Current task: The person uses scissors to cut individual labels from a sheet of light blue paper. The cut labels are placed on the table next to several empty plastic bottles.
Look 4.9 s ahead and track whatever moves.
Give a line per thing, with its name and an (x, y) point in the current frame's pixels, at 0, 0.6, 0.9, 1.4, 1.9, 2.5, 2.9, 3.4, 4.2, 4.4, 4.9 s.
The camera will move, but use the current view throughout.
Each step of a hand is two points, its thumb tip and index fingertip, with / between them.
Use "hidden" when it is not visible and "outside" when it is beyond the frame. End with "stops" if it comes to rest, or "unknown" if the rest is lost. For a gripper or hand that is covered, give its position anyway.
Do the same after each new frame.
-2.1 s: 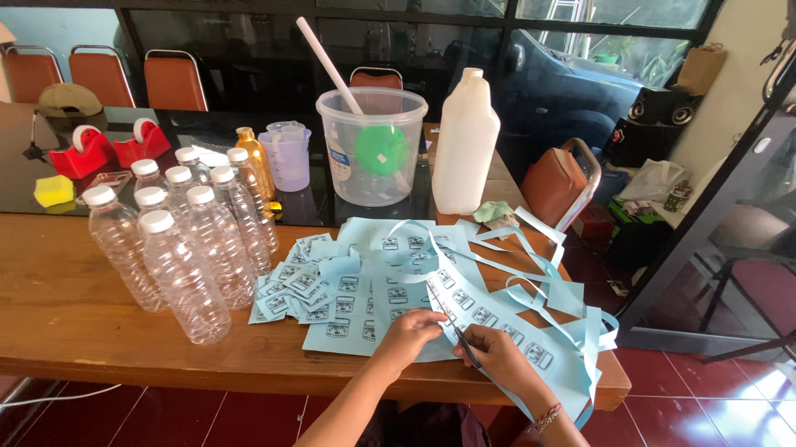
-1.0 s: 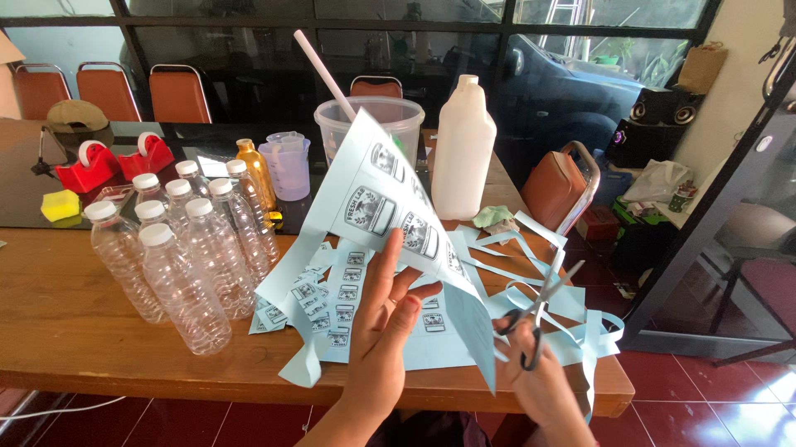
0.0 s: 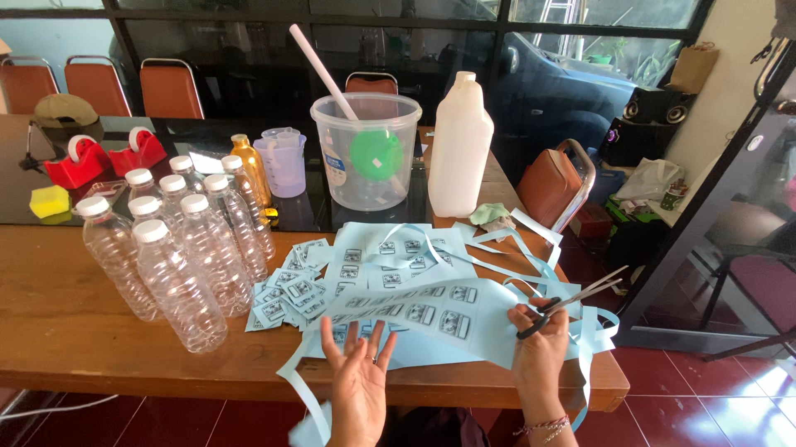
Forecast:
black-handled scissors: (550, 310) (527, 303) (476, 349) (449, 348) (445, 348) (448, 345) (447, 344) (448, 347) (449, 342) (449, 339) (448, 332)
light blue label sheet with two rows of labels: (417, 310) (379, 296) (355, 301) (353, 297) (355, 298) (356, 298) (359, 300) (359, 301) (364, 300) stops
left hand: (359, 341)/(328, 317) (420, 308)/(416, 299) (399, 299)/(402, 297) (407, 305)/(410, 306) (409, 306)/(417, 308) (412, 307)/(424, 311) (415, 309)/(425, 314) (416, 310)/(424, 313) (423, 312)/(431, 317) (426, 313)/(433, 322) (428, 314)/(436, 324)
right hand: (512, 311)/(537, 303) (497, 318)/(496, 317) (462, 365)/(468, 385) (433, 361)/(456, 381) (432, 358)/(447, 376) (434, 355)/(448, 373) (433, 354)/(451, 375) (432, 359)/(455, 380) (434, 352)/(454, 374) (434, 346)/(453, 370) (431, 334)/(444, 360)

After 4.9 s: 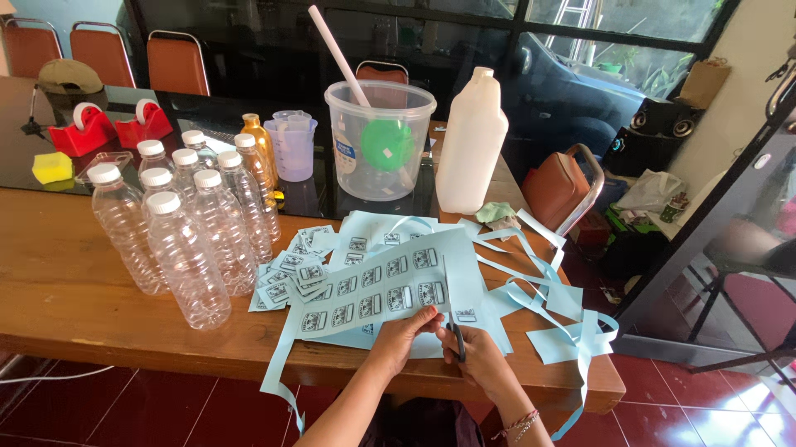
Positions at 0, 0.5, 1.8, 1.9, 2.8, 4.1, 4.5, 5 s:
black-handled scissors: (454, 325) (453, 320) (458, 324) (460, 324) (473, 321) (472, 333) (472, 335) (488, 345)
light blue label sheet with two rows of labels: (376, 288) (378, 287) (387, 287) (393, 289) (411, 252) (392, 283) (392, 285) (405, 261)
left hand: (435, 306)/(442, 317) (436, 308)/(441, 320) (431, 305)/(439, 310) (434, 307)/(439, 324) (398, 253)/(386, 282) (436, 305)/(442, 311) (441, 311)/(445, 314) (426, 312)/(426, 320)
right hand: (437, 326)/(448, 353) (438, 319)/(449, 345) (445, 326)/(450, 349) (446, 326)/(452, 350) (457, 323)/(459, 345) (453, 330)/(459, 354) (453, 332)/(463, 358) (484, 362)/(499, 380)

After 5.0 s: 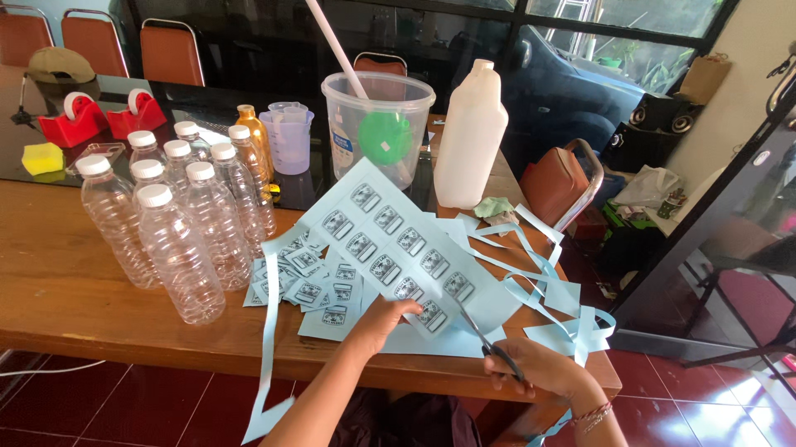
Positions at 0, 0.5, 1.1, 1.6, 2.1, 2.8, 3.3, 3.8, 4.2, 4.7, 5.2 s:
black-handled scissors: (484, 341) (476, 337) (478, 339) (477, 338) (477, 339) (477, 340) (478, 340) (475, 340) (475, 342) (470, 342) (467, 342)
light blue label sheet with two rows of labels: (400, 256) (383, 265) (384, 268) (384, 266) (382, 267) (384, 267) (384, 267) (387, 269) (388, 269) (392, 285) (394, 285)
left hand: (422, 308)/(421, 316) (411, 308)/(415, 304) (413, 311)/(415, 309) (413, 312)/(415, 311) (412, 312)/(414, 310) (413, 313)/(415, 311) (413, 312)/(415, 311) (416, 315)/(416, 319) (415, 305)/(414, 304) (417, 307)/(408, 287) (419, 310)/(411, 283)
right hand: (480, 358)/(495, 376) (472, 356)/(496, 368) (471, 357)/(500, 364) (472, 358)/(501, 363) (472, 358)/(501, 363) (472, 359)/(501, 363) (471, 362)/(500, 365) (469, 361)/(501, 363) (468, 365)/(496, 369) (462, 363)/(490, 367) (457, 361)/(484, 366)

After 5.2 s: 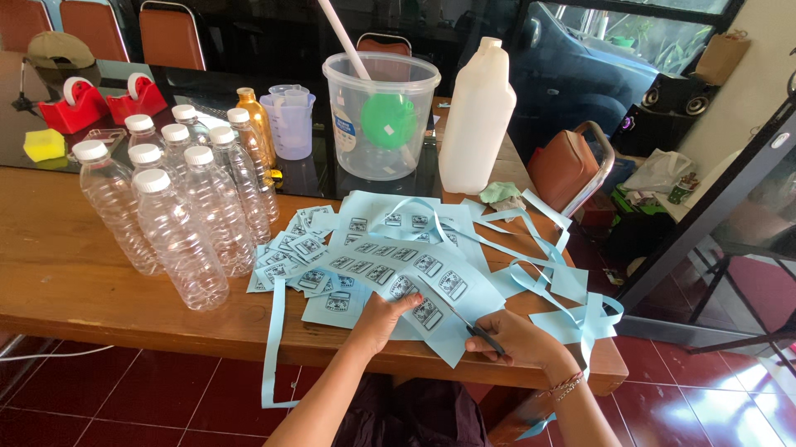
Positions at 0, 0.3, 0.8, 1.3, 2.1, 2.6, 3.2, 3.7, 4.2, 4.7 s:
black-handled scissors: (471, 328) (465, 324) (473, 328) (492, 343) (446, 327) (448, 326) (445, 328) stops
light blue label sheet with two rows of labels: (398, 271) (397, 270) (422, 271) (456, 249) (407, 254) (410, 266) (409, 262) (404, 271) stops
left hand: (423, 295)/(415, 269) (424, 296)/(416, 272) (410, 274)/(404, 263) (447, 266)/(461, 245) (401, 289)/(400, 276) (399, 304)/(403, 292) (391, 301)/(395, 296) stops
right hand: (461, 346)/(488, 351) (454, 342)/(482, 349) (459, 342)/(492, 350) (519, 364)/(510, 371) (430, 339)/(461, 351) (442, 343)/(472, 351) (437, 346)/(464, 353) (435, 349)/(466, 354) (433, 346)/(461, 351) (432, 347)/(459, 352)

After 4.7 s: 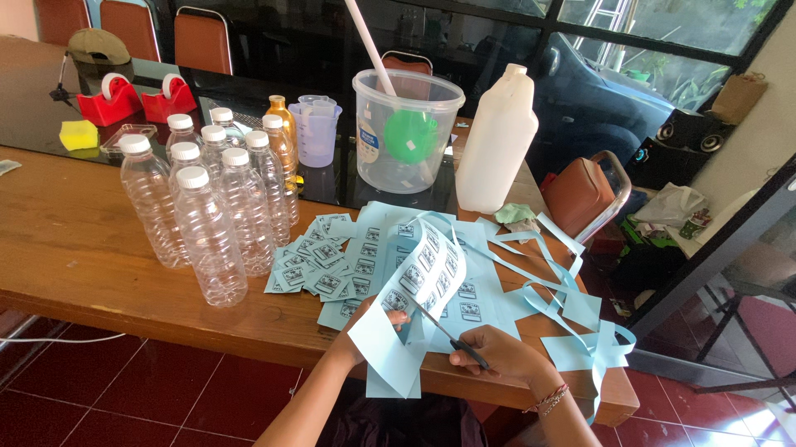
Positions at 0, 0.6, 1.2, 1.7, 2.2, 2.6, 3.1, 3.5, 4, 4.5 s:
black-handled scissors: (453, 340) (451, 340) (448, 337) (443, 334) (446, 329) (444, 329) (451, 328) (465, 324) (467, 374) (461, 365)
light blue label sheet with two rows of labels: (418, 286) (419, 292) (426, 295) (426, 297) (437, 297) (428, 300) (436, 303) (453, 294) (435, 280) (442, 271)
small cut light blue label: hidden hidden hidden (400, 308) (367, 274) hidden hidden hidden hidden hidden
left hand: (409, 315)/(414, 309) (408, 317)/(415, 306) (410, 321)/(418, 311) (412, 321)/(418, 312) (383, 290)/(381, 268) (369, 259)/(348, 234) (422, 303)/(407, 260) (432, 289)/(433, 299) (414, 276)/(408, 268) (420, 281)/(424, 288)
right hand: (444, 358)/(471, 366) (441, 358)/(473, 367) (433, 353)/(465, 363) (428, 346)/(455, 357) (435, 344)/(448, 353) (435, 348)/(447, 357) (438, 342)/(466, 353) (451, 336)/(458, 351) (465, 384)/(467, 414) (456, 370)/(454, 403)

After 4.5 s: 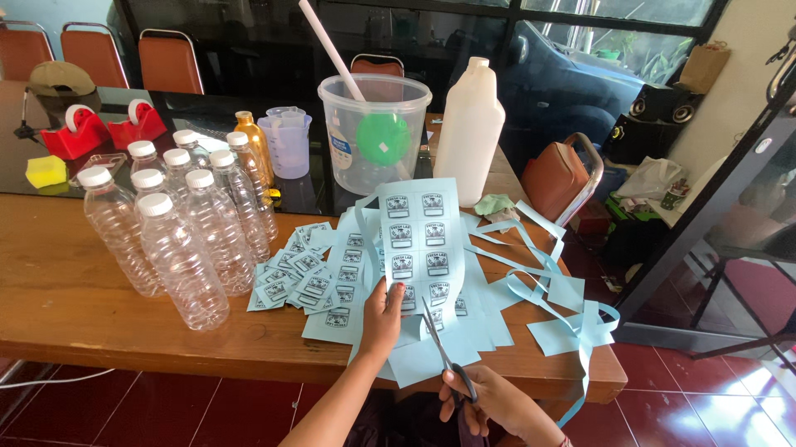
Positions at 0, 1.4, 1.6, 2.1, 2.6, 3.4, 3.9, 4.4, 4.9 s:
black-handled scissors: (448, 363) (442, 345) (442, 344) (441, 338) (443, 336) (441, 327) (458, 327) (481, 336) (474, 334)
light blue label sheet with two rows of labels: (422, 271) (418, 266) (417, 267) (420, 267) (423, 269) (424, 271) (432, 279) (442, 301) (441, 301)
left hand: (400, 284)/(406, 289) (403, 287)/(407, 278) (402, 287)/(407, 279) (406, 288)/(410, 282) (409, 290)/(410, 293) (411, 292)/(405, 303) (416, 296)/(418, 294) (416, 308)/(426, 291) (412, 301)/(417, 280)
right hand: (442, 368)/(444, 401) (434, 352)/(442, 376) (433, 353)/(443, 378) (431, 344)/(438, 369) (431, 340)/(440, 364) (430, 331)/(438, 357) (451, 335)/(465, 357) (485, 351)/(499, 362) (474, 349)/(497, 356)

